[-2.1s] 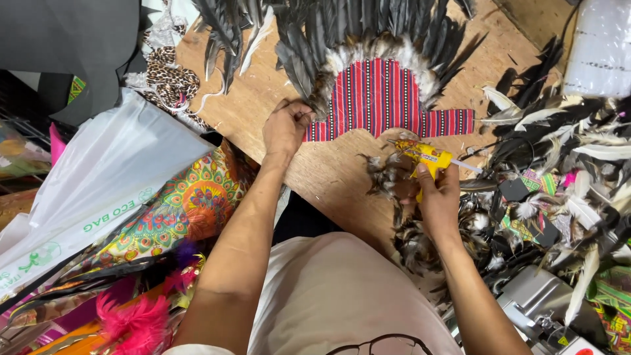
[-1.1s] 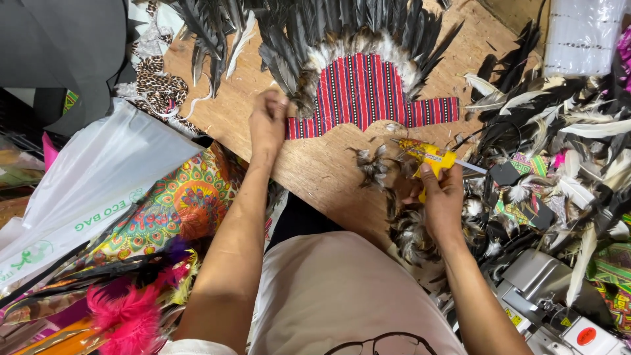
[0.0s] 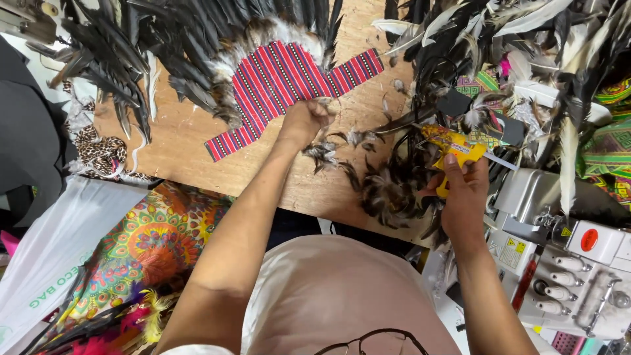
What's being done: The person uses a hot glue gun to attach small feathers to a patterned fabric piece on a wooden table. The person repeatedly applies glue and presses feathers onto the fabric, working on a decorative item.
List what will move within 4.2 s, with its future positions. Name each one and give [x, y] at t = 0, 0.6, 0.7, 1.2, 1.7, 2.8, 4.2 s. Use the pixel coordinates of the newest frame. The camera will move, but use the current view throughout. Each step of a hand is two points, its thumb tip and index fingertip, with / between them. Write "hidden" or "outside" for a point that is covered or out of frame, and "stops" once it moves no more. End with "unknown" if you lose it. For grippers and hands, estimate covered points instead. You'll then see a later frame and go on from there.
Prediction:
yellow hot glue gun: [459, 150] [399, 127] [395, 127] [357, 125] [265, 115] [228, 116] [305, 106]
small brown and white feather: [325, 108] [352, 146] [350, 147] [318, 155] [216, 160] [211, 137] [217, 120]
left hand: [336, 122]/[330, 120] [346, 146]/[344, 147] [342, 152]/[341, 152] [318, 172]/[322, 161] [214, 164]/[212, 154] [211, 133]/[211, 132] [212, 118]/[211, 120]
right hand: [452, 154]/[456, 159] [405, 136]/[390, 126] [399, 138]/[383, 128] [357, 133]/[347, 129] [260, 124]/[270, 115] [228, 131]/[241, 126] [298, 114]/[309, 112]

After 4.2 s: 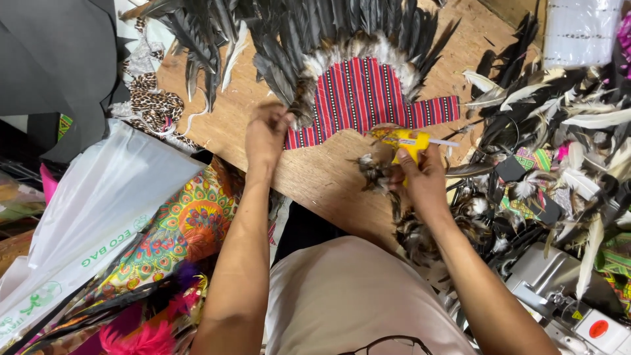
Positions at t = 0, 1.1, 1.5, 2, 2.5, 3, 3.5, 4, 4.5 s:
yellow hot glue gun: [409, 142] [540, 213] [539, 206] [533, 205] [535, 208] [541, 217] [543, 229] [530, 220] [480, 170]
left hand: [294, 115]/[289, 115] [379, 170]/[387, 164] [315, 132]/[314, 126] [294, 121]/[288, 120] [296, 119]/[287, 118] [231, 60]/[223, 48] [460, 202]/[457, 186] [418, 195]/[417, 188] [424, 201]/[420, 197]
right hand: [402, 148]/[408, 147] [530, 216]/[533, 232] [525, 210]/[531, 204] [521, 209]/[526, 204] [522, 212]/[526, 212] [529, 220]/[534, 236] [538, 235]/[533, 235] [530, 227]/[515, 216] [482, 181]/[464, 171]

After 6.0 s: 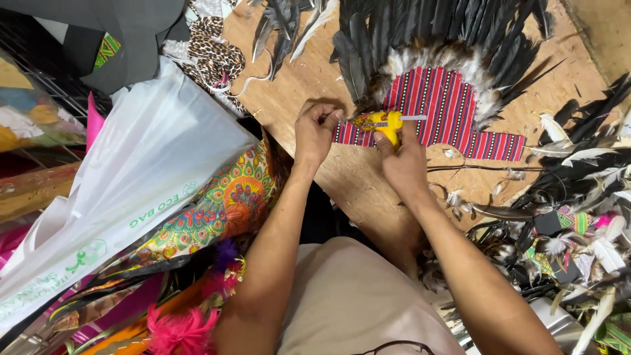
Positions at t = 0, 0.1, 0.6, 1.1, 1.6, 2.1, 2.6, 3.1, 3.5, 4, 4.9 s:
yellow hot glue gun: [383, 122] [380, 122] [413, 133] [456, 157] [484, 178] [628, 269] [617, 344] [597, 321] [574, 267] [466, 163] [392, 123]
small brown and white feather: [337, 117] [338, 117] [355, 115] stops
small brown and white feather: hidden hidden hidden hidden hidden hidden hidden [426, 193] [452, 167] [346, 141] [341, 120]
left hand: [342, 111]/[339, 112] [342, 110]/[340, 112] [353, 111]/[349, 107] [352, 117]/[347, 112] [351, 114]/[349, 108] [378, 122]/[374, 117] [486, 301]/[509, 288] [432, 208]/[437, 198] [453, 184]/[451, 179] [353, 150]/[355, 143] [347, 118]/[346, 116]
right hand: [370, 134]/[381, 128] [365, 136]/[378, 132] [403, 143]/[409, 143] [449, 165]/[454, 162] [477, 185]/[479, 182] [608, 267]/[615, 268] [605, 344]/[607, 342] [589, 326]/[583, 320] [568, 278]/[564, 267] [461, 172]/[465, 164] [379, 137]/[392, 135]

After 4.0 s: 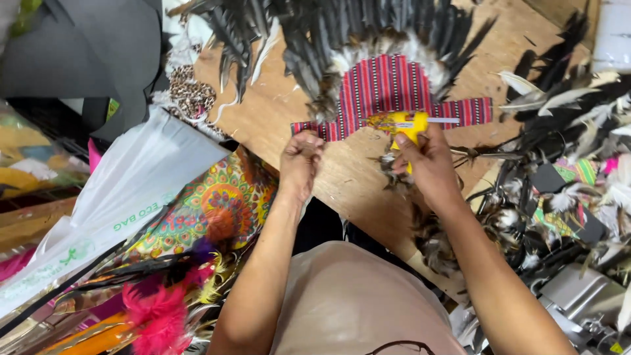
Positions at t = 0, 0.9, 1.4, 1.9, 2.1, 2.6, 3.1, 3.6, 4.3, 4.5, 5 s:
yellow hot glue gun: [406, 124] [335, 107] [348, 110] [385, 112] [401, 117] [481, 136] [511, 166] [514, 168] [519, 170] [523, 174] [525, 176]
small brown and white feather: [314, 138] [309, 122] [316, 117] stops
left hand: [317, 143]/[317, 136] [310, 118]/[310, 116] [315, 112]/[316, 109] [316, 114]/[316, 112] [317, 116]/[316, 109] [283, 108]/[281, 103] [318, 117]/[314, 113] [311, 107]/[304, 107] [265, 92]/[285, 108] [314, 149]/[312, 135] [318, 154]/[319, 128]
right hand: [401, 132]/[409, 126] [326, 121]/[340, 118] [340, 125]/[351, 120] [377, 121]/[387, 123] [394, 122]/[403, 120] [473, 137]/[476, 143] [502, 169]/[507, 176] [505, 170]/[510, 179] [512, 174]/[515, 182] [514, 178]/[516, 185] [518, 180]/[520, 188]

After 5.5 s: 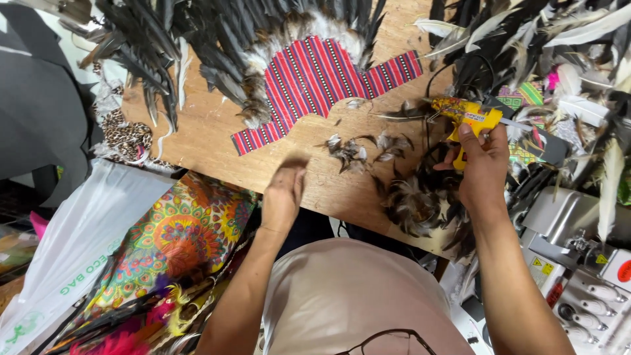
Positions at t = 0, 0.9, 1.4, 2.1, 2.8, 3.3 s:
yellow hot glue gun: [476, 117] [437, 122] [390, 114] [293, 115] [237, 114] [262, 113]
small brown and white feather: hidden [387, 154] [317, 144] [226, 137] [235, 126] [245, 120]
left hand: [306, 173]/[301, 175] [380, 161]/[378, 157] [315, 154]/[317, 140] [227, 134]/[232, 133] [234, 124]/[233, 121] [235, 122]/[237, 116]
right hand: [469, 123]/[474, 131] [434, 133]/[434, 114] [392, 114]/[379, 124] [288, 125]/[297, 114] [231, 133]/[248, 127] [257, 130]/[266, 116]

